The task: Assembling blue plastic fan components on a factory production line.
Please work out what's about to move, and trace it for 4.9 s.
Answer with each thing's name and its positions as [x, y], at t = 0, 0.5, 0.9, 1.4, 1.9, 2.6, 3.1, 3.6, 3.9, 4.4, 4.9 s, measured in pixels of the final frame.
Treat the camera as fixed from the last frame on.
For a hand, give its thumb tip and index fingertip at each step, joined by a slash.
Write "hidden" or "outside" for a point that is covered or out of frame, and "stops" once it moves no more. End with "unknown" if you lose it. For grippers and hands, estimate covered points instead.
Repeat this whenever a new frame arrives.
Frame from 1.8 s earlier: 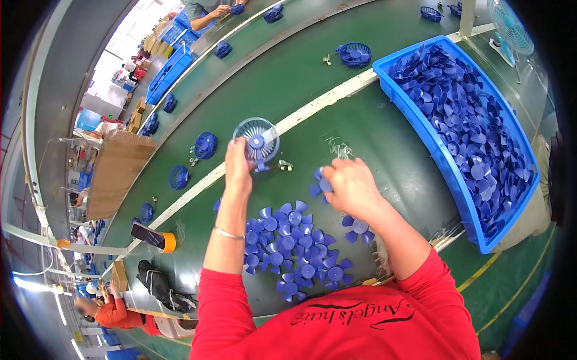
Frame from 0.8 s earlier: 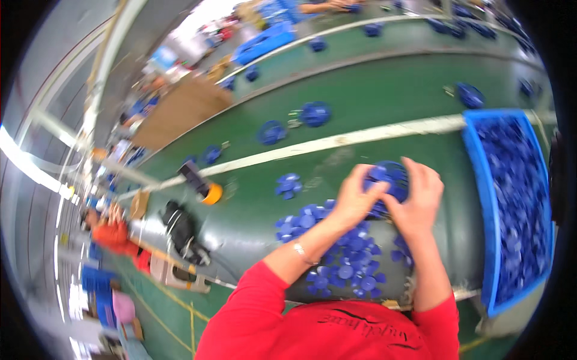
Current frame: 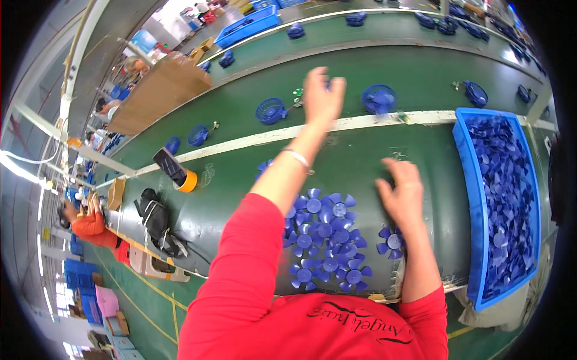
blue fan housing: [270, 111] [282, 113] [303, 113] [305, 154] [375, 169] [406, 192] [399, 94] stops
blue fan housing: [197, 136] [197, 136] [197, 136] [197, 136] [197, 136] [197, 136] [197, 136] [279, 113] [312, 125] [304, 186] [329, 191]
blue fan blade: [339, 210] [353, 202] [353, 186] [365, 195] [377, 169] [392, 186] [399, 93] stops
blue fan blade: [393, 241] [393, 241] [393, 241] [393, 241] [393, 241] [393, 241] [393, 241] [377, 213] [366, 199] [365, 201] [364, 185]
left hand: [339, 82]/[322, 70] [269, 115]/[265, 119] [286, 114]/[291, 116] [282, 140]/[303, 139] [341, 153]/[354, 154] [372, 182]/[368, 168] [284, 90]/[267, 84] [266, 115]/[263, 117] [292, 117]/[300, 121] [279, 171]/[298, 167] [305, 177]/[322, 173]
right hand: [382, 184]/[387, 163] [358, 211]/[357, 195] [387, 188]/[380, 172] [364, 202]/[368, 186] [373, 183]/[385, 165] [366, 189]/[384, 176] [385, 208]/[396, 190] [377, 205]/[384, 190] [378, 220]/[375, 199] [369, 209]/[367, 191] [361, 193]/[371, 176]

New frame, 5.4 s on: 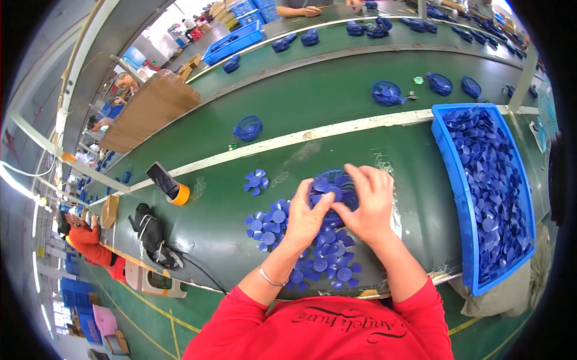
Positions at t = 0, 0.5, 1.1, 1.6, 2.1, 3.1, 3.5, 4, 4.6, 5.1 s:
blue fan housing: [334, 191] [346, 182] [441, 89] stops
blue fan housing: [249, 128] [249, 128] [249, 128] [249, 128] [249, 128] [249, 128] [249, 128] [361, 100] [388, 98] [374, 140]
blue fan blade: [332, 192] [351, 183] [383, 101] stops
blue fan blade: [256, 182] [256, 182] [257, 180] [313, 182] [308, 186] [364, 176] [367, 175] [365, 174] [357, 171] [375, 148]
pile of blue fan blades: [311, 245] [311, 245] [311, 245] [311, 245] [306, 237] [311, 222] [329, 222] stops
left hand: [333, 194]/[325, 181] [356, 185]/[344, 171] [241, 173]/[241, 170] [267, 196]/[264, 178] [333, 298]/[350, 283] [263, 218]/[258, 204] [301, 158]/[298, 148] [340, 101]/[342, 96] [365, 102]/[367, 94] [349, 128]/[351, 136]
right hand: [337, 203]/[350, 167] [350, 190]/[366, 174] [352, 192]/[353, 180] [351, 196]/[350, 183] [321, 190]/[307, 176] [366, 184]/[370, 169] [365, 185]/[373, 175] [359, 186]/[369, 178] [353, 185]/[362, 173] [372, 164]/[384, 148]

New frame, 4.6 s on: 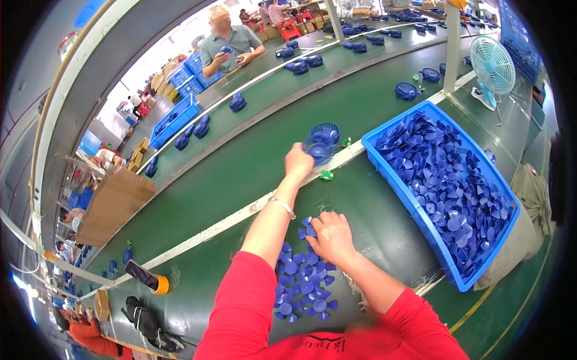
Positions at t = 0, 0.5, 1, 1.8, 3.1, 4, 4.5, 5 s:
blue fan housing: [318, 149] [309, 202] [311, 231] [247, 191] stops
blue fan blade: [308, 229] [314, 207] [309, 222] [254, 183] [254, 183] hidden hidden hidden
blue fan blade: hidden hidden hidden hidden [323, 230] [314, 209] [324, 200] hidden
left hand: [303, 155]/[303, 146] [291, 190]/[296, 195] [307, 220]/[298, 208] [235, 181]/[222, 179] [229, 252]/[234, 250] [246, 244]/[250, 245] [245, 244]/[248, 243] [188, 328]/[187, 329]
right hand: [311, 239]/[315, 226] [320, 218]/[326, 200] [310, 228]/[323, 199] [314, 229]/[317, 209] [333, 227]/[326, 216] [314, 217]/[314, 210] [324, 204]/[324, 196] [329, 214]/[329, 202]

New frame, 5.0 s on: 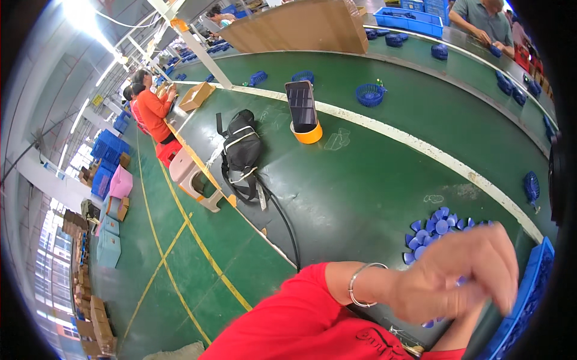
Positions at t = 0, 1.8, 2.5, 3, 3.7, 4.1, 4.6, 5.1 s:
blue fan housing: [369, 94] [369, 94] [369, 94] [369, 94] [441, 131] [441, 158] [467, 236] [477, 257]
blue fan blade: hidden [480, 236] [480, 241] [478, 228] [474, 229] [479, 221] [457, 226] [444, 235]
left hand: [481, 297]/[494, 305] [282, 120]/[247, 100] [280, 149]/[239, 138] [375, 163]/[354, 133] [434, 128]/[435, 131] [435, 155]/[439, 151] [443, 220]/[443, 209] [443, 241]/[444, 225]
right hand: [482, 240]/[491, 233] [474, 240]/[485, 235] [475, 245]/[485, 239] [472, 233]/[482, 227] [468, 235]/[480, 232] [471, 228]/[487, 221] [441, 241]/[459, 227] [437, 246]/[458, 232]

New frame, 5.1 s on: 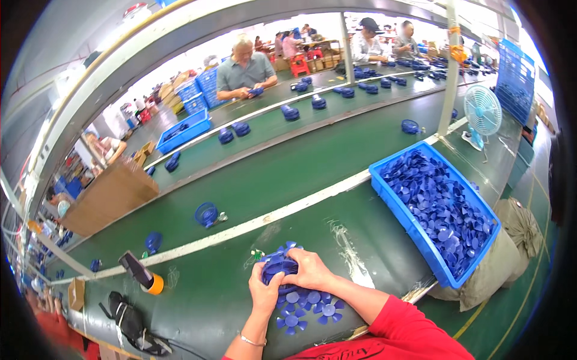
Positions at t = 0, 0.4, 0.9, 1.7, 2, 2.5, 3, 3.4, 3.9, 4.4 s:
blue fan housing: [279, 270] [285, 228] [373, 138] stops
blue fan housing: [206, 214] [206, 214] [222, 207] [261, 261] [259, 277] [261, 277] [263, 285] [290, 205] [340, 157] [340, 157]
blue fan blade: [279, 270] [292, 227] hidden hidden hidden hidden hidden hidden hidden hidden
blue fan blade: hidden hidden [280, 252] [277, 258] [276, 269] [277, 268] [277, 278] [296, 201] [339, 152] [339, 152]
left hand: [282, 273]/[272, 265] [263, 257]/[245, 244] [218, 211]/[212, 217] [270, 252]/[273, 247] [283, 256]/[276, 249] [288, 257]/[278, 250] [292, 268]/[281, 259] [244, 258]/[233, 252] [265, 256]/[266, 244] [259, 255]/[260, 250]
right hand: [281, 280]/[288, 257] [298, 242]/[309, 219] [293, 263]/[287, 248] [297, 257]/[295, 241] [291, 263]/[286, 249] [292, 262]/[291, 240] [292, 273]/[299, 257] [323, 220]/[329, 208] [295, 269]/[289, 252] [300, 273]/[294, 257]

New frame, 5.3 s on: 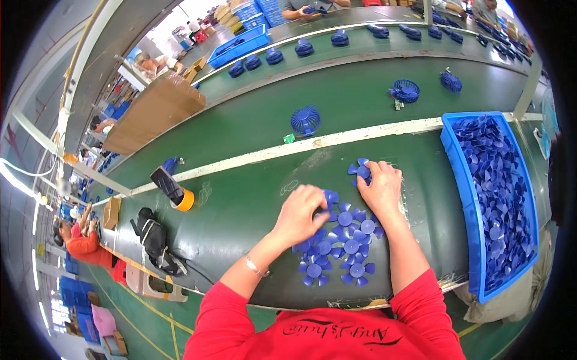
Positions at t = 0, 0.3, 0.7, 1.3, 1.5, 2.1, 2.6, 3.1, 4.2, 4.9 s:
blue fan housing: [305, 120] [305, 120] [317, 117] [332, 176] [344, 177] [337, 197] [325, 207] [403, 89] stops
blue fan housing: [170, 166] [170, 166] [170, 166] [170, 166] [170, 166] [170, 166] [170, 166] [170, 166] [170, 166] [249, 137]
blue fan blade: [362, 171] [357, 173] [356, 177] [335, 190] [330, 195] [329, 201] [325, 208] hidden hidden hidden
blue fan blade: hidden hidden hidden hidden hidden hidden hidden [332, 160] [363, 158] [359, 168]
left hand: [325, 215]/[321, 206] [318, 143]/[306, 129] [331, 108]/[304, 103] [296, 183]/[306, 175] [308, 189]/[312, 178] [328, 204]/[319, 190] [328, 208]/[318, 195] [303, 192]/[298, 180] [326, 149]/[324, 140] [242, 124]/[246, 127]
right hand: [362, 178]/[368, 166] [357, 182]/[364, 169] [353, 185]/[362, 170] [338, 200]/[340, 179] [336, 205]/[337, 186] [326, 212]/[336, 182] [323, 215]/[336, 197] [354, 185]/[355, 167] [370, 174]/[371, 153] [356, 178]/[364, 161]

